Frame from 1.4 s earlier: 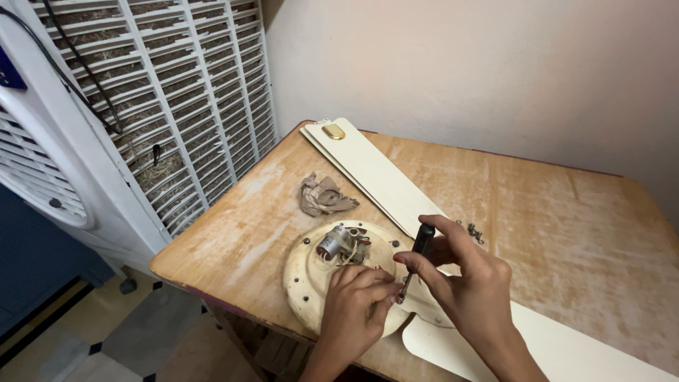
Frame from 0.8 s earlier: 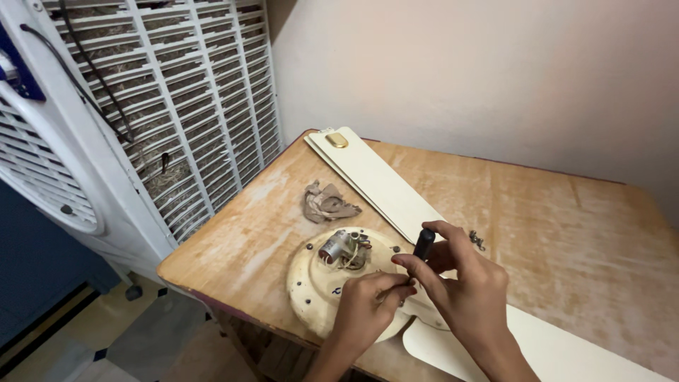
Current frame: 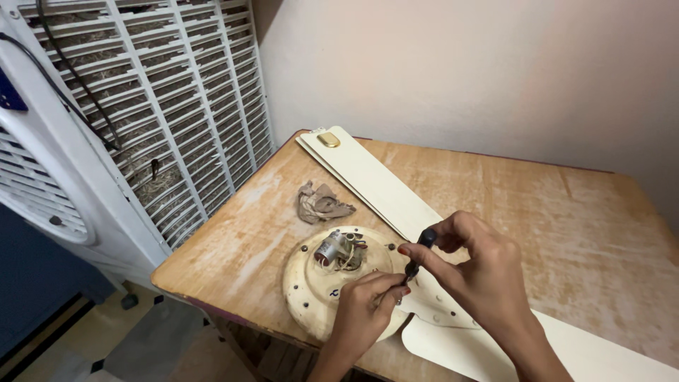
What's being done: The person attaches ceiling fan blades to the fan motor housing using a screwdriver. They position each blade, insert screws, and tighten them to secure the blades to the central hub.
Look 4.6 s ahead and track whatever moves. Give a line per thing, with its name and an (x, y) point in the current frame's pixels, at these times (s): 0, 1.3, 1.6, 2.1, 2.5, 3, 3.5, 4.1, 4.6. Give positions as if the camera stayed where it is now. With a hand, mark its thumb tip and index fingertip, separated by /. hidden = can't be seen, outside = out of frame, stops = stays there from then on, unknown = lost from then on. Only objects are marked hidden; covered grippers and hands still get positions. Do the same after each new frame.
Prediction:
right hand: (411, 249)/(437, 241) (422, 252)/(434, 235) (418, 258)/(424, 231) (410, 258)/(432, 237) (431, 255)/(425, 234) (421, 260)/(416, 237) (420, 269)/(413, 242) (427, 262)/(418, 234) (422, 265)/(416, 237)

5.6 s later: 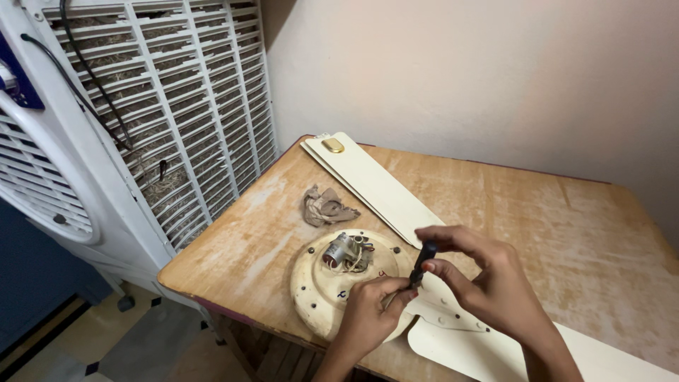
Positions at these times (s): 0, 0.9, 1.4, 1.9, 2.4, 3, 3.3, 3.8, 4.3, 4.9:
black-handled screwdriver: (421, 264) (472, 267) (555, 254) (567, 250) (547, 243) (512, 234) (514, 240) (519, 254) stops
small metal screw: hidden hidden hidden hidden hidden hidden hidden (504, 225) (480, 237) (453, 255)
left hand: (413, 293)/(411, 286) (410, 287)/(414, 281) (455, 280)/(454, 273) (460, 243)/(468, 241) (469, 246)/(479, 241) (467, 246)/(475, 240) (470, 244)/(479, 238) (504, 225)/(501, 223) (478, 237)/(475, 231) (447, 250)/(450, 249)
right hand: (424, 266)/(421, 233) (475, 256)/(476, 241) (564, 248)/(564, 237) (560, 241)/(567, 238) (532, 253)/(542, 251) (499, 252)/(501, 245) (490, 247)/(486, 243) (521, 222)/(516, 224) (495, 236)/(484, 238) (464, 255)/(458, 252)

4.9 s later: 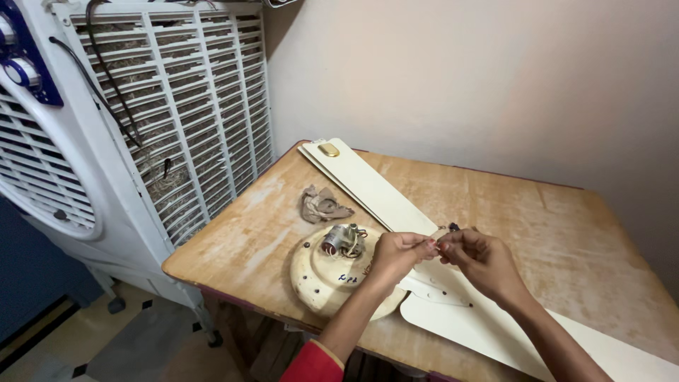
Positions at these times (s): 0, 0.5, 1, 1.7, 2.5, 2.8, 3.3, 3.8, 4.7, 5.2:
black-handled screwdriver: (494, 245) (494, 245) (494, 245) (494, 245) (494, 245) (494, 253) (449, 223) (411, 232) stops
small metal screw: (436, 247) (433, 247) (442, 247) (442, 252) (412, 254) (410, 258) (404, 253) (405, 258) hidden hidden
left hand: (431, 243)/(434, 243) (429, 244)/(430, 243) (438, 247)/(442, 239) (439, 252)/(441, 244) (409, 256)/(411, 249) (408, 261)/(412, 255) (402, 257)/(409, 251) (402, 262)/(405, 259) (395, 267)/(403, 265) (394, 269)/(403, 265)
right hand: (446, 246)/(441, 245) (442, 251)/(439, 248) (453, 242)/(440, 247) (451, 254)/(442, 248) (496, 255)/(502, 246) (505, 267)/(505, 267) (476, 237)/(460, 236) (436, 246)/(419, 247) (432, 246)/(415, 246) (431, 247)/(414, 248)

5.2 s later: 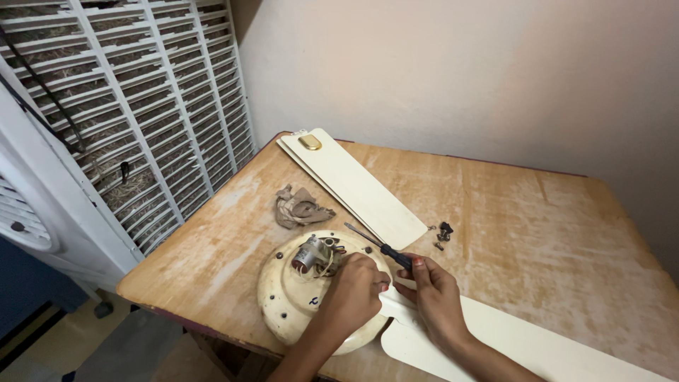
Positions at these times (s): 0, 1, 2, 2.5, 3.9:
black-handled screwdriver: (388, 250) (443, 224) (403, 260) (396, 256) (399, 254)
left hand: (376, 287)/(386, 283) (377, 287)/(381, 283) (380, 288)/(381, 281) (372, 283)/(378, 283) (381, 278)/(391, 270)
right hand: (418, 259)/(399, 259) (481, 207)/(471, 204) (409, 237)/(409, 237) (390, 234)/(417, 238) (407, 233)/(408, 209)

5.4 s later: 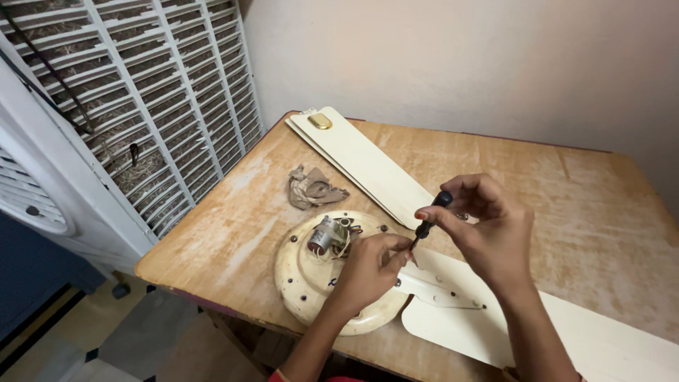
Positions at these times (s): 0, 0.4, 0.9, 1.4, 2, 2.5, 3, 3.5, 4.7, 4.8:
black-handled screwdriver: (425, 227) (412, 223) (413, 226) (412, 228) (415, 227) stops
right hand: (426, 210)/(442, 191) (425, 212)/(433, 187) (419, 213)/(418, 190) (409, 213)/(421, 185) (410, 213)/(430, 198) (427, 213)/(409, 190) (408, 210)/(423, 197) (421, 220)/(412, 192) (414, 211)/(422, 190) (412, 210)/(423, 190)

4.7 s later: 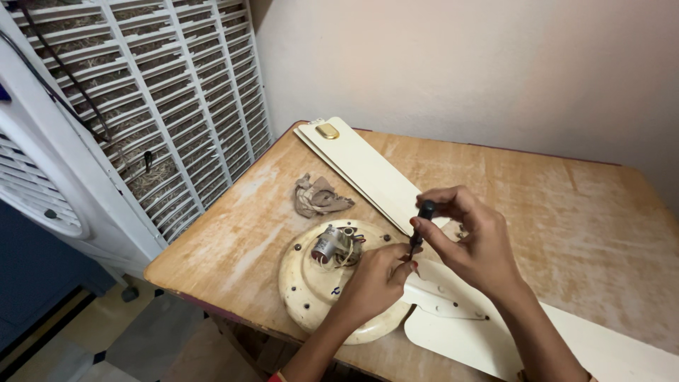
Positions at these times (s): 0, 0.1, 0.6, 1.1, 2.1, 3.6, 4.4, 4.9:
black-handled screwdriver: (418, 233) (418, 233) (422, 229) (422, 228) (422, 234) (418, 237) (422, 233) (432, 235)
right hand: (417, 222)/(425, 202) (415, 221)/(426, 202) (407, 224)/(421, 203) (424, 220)/(423, 194) (423, 227)/(426, 205) (403, 217)/(411, 212) (416, 217)/(434, 205) (428, 223)/(437, 210)

